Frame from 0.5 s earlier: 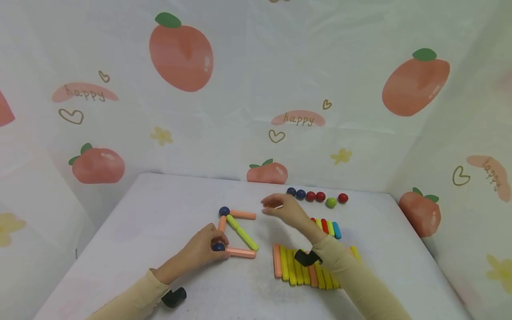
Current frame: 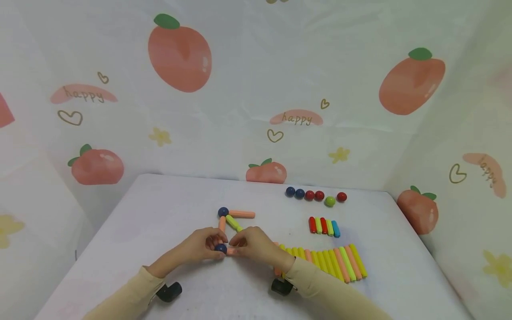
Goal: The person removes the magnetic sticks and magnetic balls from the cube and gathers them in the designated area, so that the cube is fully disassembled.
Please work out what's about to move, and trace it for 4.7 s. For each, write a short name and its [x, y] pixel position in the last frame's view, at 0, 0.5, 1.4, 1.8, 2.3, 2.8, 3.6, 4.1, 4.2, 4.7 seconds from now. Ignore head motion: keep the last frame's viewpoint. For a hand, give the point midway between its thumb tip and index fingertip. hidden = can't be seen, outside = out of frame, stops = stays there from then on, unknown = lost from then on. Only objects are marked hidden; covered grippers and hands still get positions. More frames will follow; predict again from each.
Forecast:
long pink magnetic stick: [238, 252] [235, 251] [271, 255] [269, 260] stops
right hand: [226, 251] [225, 253] [265, 243] [266, 246] [264, 249] [264, 250] [265, 249] [265, 249] [265, 249] [258, 236]

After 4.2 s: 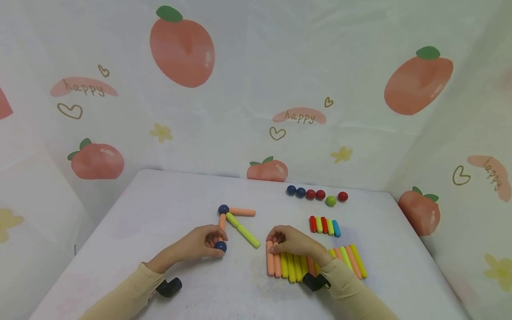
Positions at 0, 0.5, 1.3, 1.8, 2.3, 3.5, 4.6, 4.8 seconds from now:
long lime green magnetic stick: [249, 236] [249, 236] [250, 237] [250, 236] [249, 238] [264, 256] stops
left hand: [222, 250] [222, 251] [222, 250] [222, 250] [222, 251] [222, 251] [221, 239] [221, 239]
right hand: [266, 247] [259, 235] [237, 231] [237, 230] [241, 228] [258, 241] [235, 208] [229, 209]

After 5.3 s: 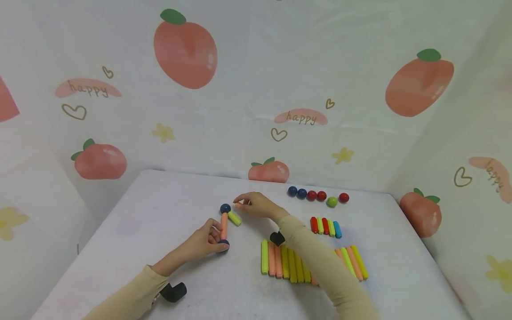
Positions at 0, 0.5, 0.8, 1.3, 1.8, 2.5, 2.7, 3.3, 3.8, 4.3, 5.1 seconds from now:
long pink magnetic stick: [244, 206] [259, 240] [258, 248] [259, 253] stops
short lime green magnetic stick: [234, 219] [234, 219] [234, 219] [234, 219] [234, 219] [234, 219] [234, 219] [239, 222] [258, 216] [300, 217] [308, 223]
right hand: [233, 207] [253, 228] [254, 237] [254, 241] [254, 242] [249, 229] [237, 217] [231, 218] [249, 214] [293, 211] [307, 214]

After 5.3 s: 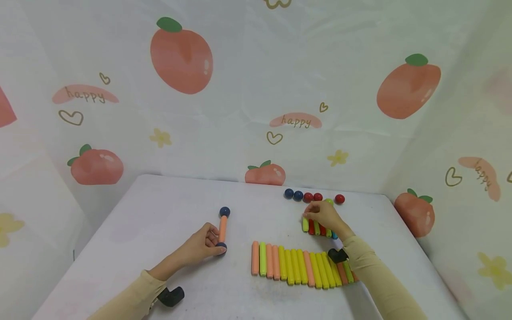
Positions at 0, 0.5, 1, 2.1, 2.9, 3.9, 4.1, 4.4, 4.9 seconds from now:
dark blue magnetic ball: [225, 212] [225, 212] [225, 212] [227, 209] [257, 190] [281, 191] stops
left hand: [219, 244] [218, 244] [218, 245] [219, 244] [219, 245] [219, 245] [219, 245] [219, 244] [225, 231]
right hand: [304, 217] [301, 221] [296, 216] [221, 212] [252, 192] [277, 190] [278, 190] [275, 185] [227, 241]

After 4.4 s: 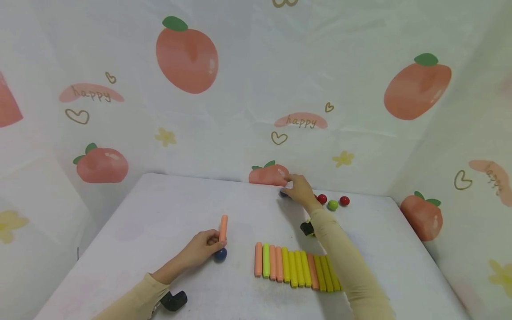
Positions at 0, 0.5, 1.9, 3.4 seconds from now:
dark blue magnetic ball: [220, 254] [229, 244] [278, 188] hidden
long pink magnetic stick: [223, 229] [228, 220] [251, 256] hidden
left hand: [222, 244] [228, 232] [251, 253] unknown
right hand: [279, 186] [231, 242] [274, 188] unknown

